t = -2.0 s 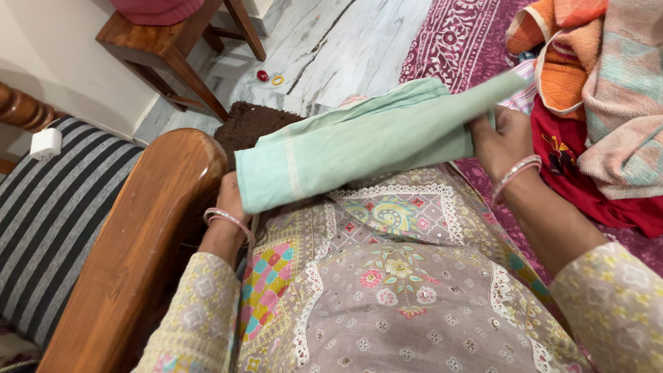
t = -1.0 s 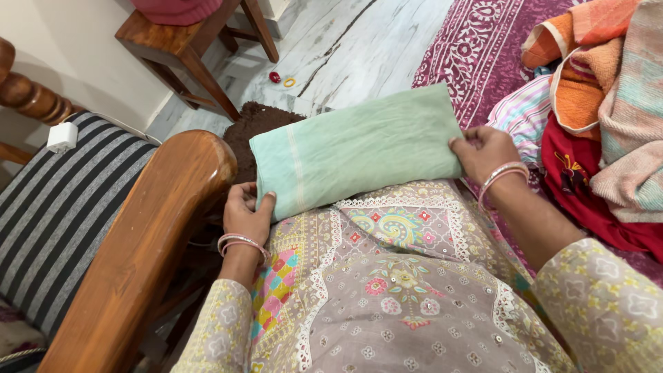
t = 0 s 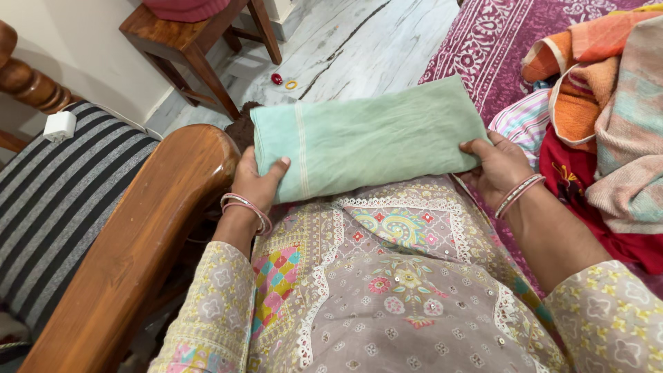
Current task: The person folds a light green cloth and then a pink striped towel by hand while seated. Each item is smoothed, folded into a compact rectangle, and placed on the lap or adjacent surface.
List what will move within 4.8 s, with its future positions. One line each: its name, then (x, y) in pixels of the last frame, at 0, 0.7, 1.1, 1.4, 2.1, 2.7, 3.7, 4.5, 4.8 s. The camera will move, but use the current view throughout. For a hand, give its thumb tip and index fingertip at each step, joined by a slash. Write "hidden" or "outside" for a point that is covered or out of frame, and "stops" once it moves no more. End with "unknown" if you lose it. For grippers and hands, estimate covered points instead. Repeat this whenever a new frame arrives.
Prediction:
light green cloth: (368, 140) (189, 158) (136, 180) (145, 179) (152, 162) stops
cream towel with yellow-green stripes: hidden hidden hidden hidden hidden outside (639, 94) (557, 112) (569, 107)
teal and peach striped towel: (632, 135) (632, 135) (632, 135) (632, 135) (632, 135) (632, 135) (632, 162) outside outside
left hand: (286, 160)/(275, 151) (123, 215)/(107, 215) (92, 256)/(71, 270) (106, 261)/(55, 273) (298, 161)/(275, 129) (475, 174)/(486, 141) (520, 135)/(494, 115) (447, 142)/(441, 122) (456, 140)/(453, 121)
right hand: (464, 144)/(462, 135) (310, 117)/(299, 98) (254, 139)/(266, 120) (270, 149)/(283, 133) (393, 130)/(403, 118) (617, 184)/(649, 180) (529, 149)/(513, 140) (597, 157)/(653, 133) (661, 157)/outside

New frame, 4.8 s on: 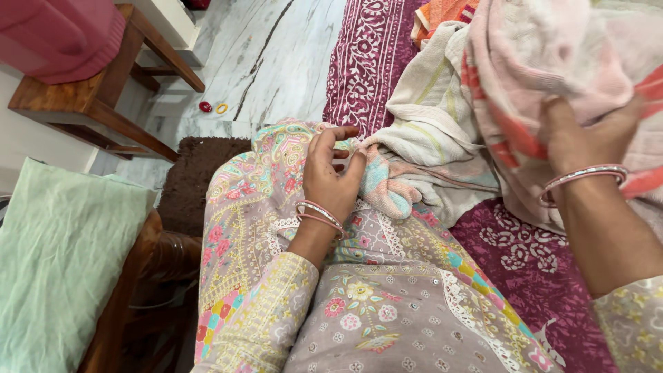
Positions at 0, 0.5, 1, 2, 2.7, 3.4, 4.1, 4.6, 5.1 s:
pink striped towel: (565, 88) (455, 182) (467, 187) (384, 181) (386, 179) (381, 190) (360, 185) (371, 191) (362, 196)
cream towel with yellow-green stripes: (430, 109) (529, 83) stops
left hand: (363, 151)/(355, 133) (346, 133)/(369, 136) (327, 153)/(331, 131) (176, 155)/(154, 141) (400, 170)/(385, 114) (359, 145)/(354, 136) (133, 159)/(139, 164) (214, 145)/(213, 145) (348, 175)/(338, 168)
right hand: (552, 105)/(604, 88) (347, 201)/(345, 170) (376, 195)/(404, 136) (444, 174)/(447, 162) (407, 139)/(396, 125) (399, 172)/(411, 143) (471, 126)/(451, 109) (461, 106)/(439, 83) (389, 163)/(374, 167)

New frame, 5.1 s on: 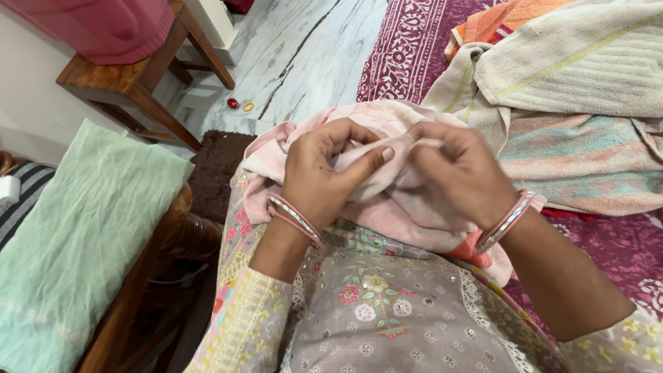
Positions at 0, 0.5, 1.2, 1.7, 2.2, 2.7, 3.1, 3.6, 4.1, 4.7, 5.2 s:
pink striped towel: (388, 181) (447, 152) (399, 156) (451, 141) (413, 150) (415, 158) (442, 146) (407, 162) (405, 160) (378, 173) (365, 180)
left hand: (385, 152)/(375, 146) (317, 144)/(307, 148) (365, 155)/(360, 154) (316, 155)/(311, 149) (378, 152)/(377, 141) (316, 174)/(309, 159) (308, 171)/(304, 173) (316, 184)/(293, 169) (283, 137)/(282, 130) (259, 82)/(253, 46) (329, 141)/(335, 131)
right hand: (421, 151)/(406, 154) (631, 85)/(603, 72) (390, 162)/(384, 161) (557, 82)/(562, 77) (375, 188)/(359, 163) (446, 132)/(443, 124) (511, 124)/(505, 102) (367, 259)/(359, 247) (327, 214)/(316, 192) (260, 257)/(257, 186) (362, 143)/(335, 133)

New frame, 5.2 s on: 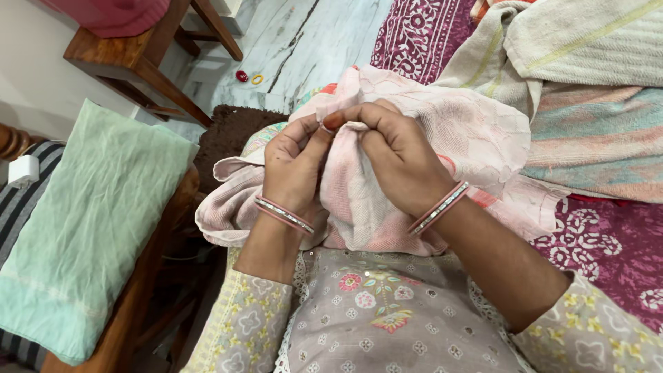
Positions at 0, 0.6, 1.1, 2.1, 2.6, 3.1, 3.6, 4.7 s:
pink striped towel: (368, 171) (367, 174) (363, 176) (364, 179) (369, 172) (408, 156) (411, 155) (404, 162)
left hand: (328, 129)/(334, 118) (331, 129)/(347, 121) (344, 142)/(351, 137) (348, 135)/(351, 126) (339, 141)/(341, 140) (368, 170)/(352, 153) (316, 141)/(311, 132) (311, 146)/(304, 146)
right hand: (363, 132)/(333, 122) (356, 124)/(354, 115) (355, 125)/(357, 112) (361, 142)/(361, 112) (388, 105)/(383, 100) (508, 9)/(499, 17) (544, 20)/(534, 27) (524, 23)/(525, 24)

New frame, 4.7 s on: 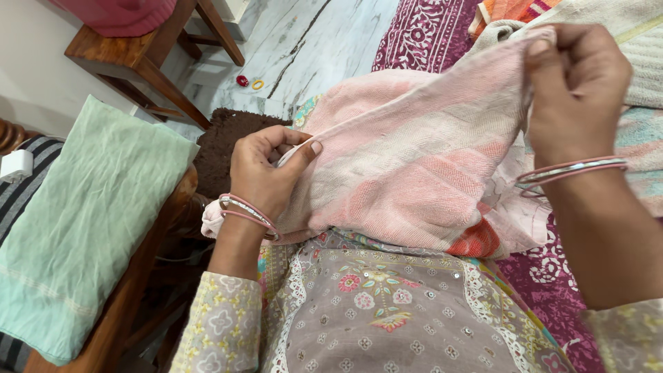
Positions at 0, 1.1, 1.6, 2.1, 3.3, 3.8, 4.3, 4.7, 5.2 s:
pink striped towel: (409, 166) (385, 172) (399, 155) (396, 151) (410, 156) outside (292, 41) (333, 71) (360, 108)
left hand: (318, 146)/(311, 146) (302, 189)/(291, 168) (250, 165)/(242, 148) (277, 172)/(269, 163) (369, 167)/(372, 135) outside (134, 58)/(129, 37) (118, 86)/(128, 71) (136, 151)/(155, 143)
right hand: (532, 36)/(532, 37) (434, 120)/(429, 100) (527, 71)/(524, 59) (536, 65)/(537, 54) (440, 156)/(439, 148) outside outside (570, 22)/(564, 9) (579, 57)/(599, 51)

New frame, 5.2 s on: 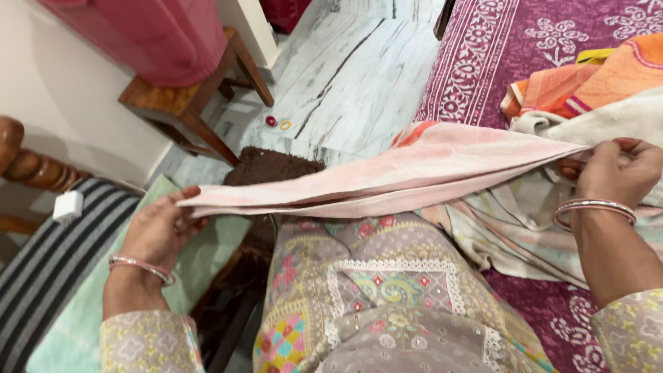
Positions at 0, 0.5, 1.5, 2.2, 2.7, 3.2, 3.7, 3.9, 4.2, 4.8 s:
pink striped towel: (394, 176) (383, 200) (376, 192) (370, 185) (362, 185) (358, 201) (357, 200) (358, 195) (357, 187) (344, 128)
left hand: (181, 203)/(198, 194) (199, 221)/(172, 209) (371, 169)/(370, 159) (386, 185)/(379, 178) (382, 197)/(386, 194) (380, 248)/(386, 235) (391, 243)/(391, 224) (388, 235)/(390, 216) (378, 228)/(381, 221) (286, 179)/(291, 179)
right hand: (602, 143)/(621, 140) (550, 194)/(585, 174) (381, 164)/(383, 148) (392, 167)/(385, 156) (388, 172)/(384, 160) (393, 163)/(388, 151) (399, 182)/(395, 168) (399, 183)/(396, 170) (387, 163)/(387, 151) (380, 61)/(385, 48)

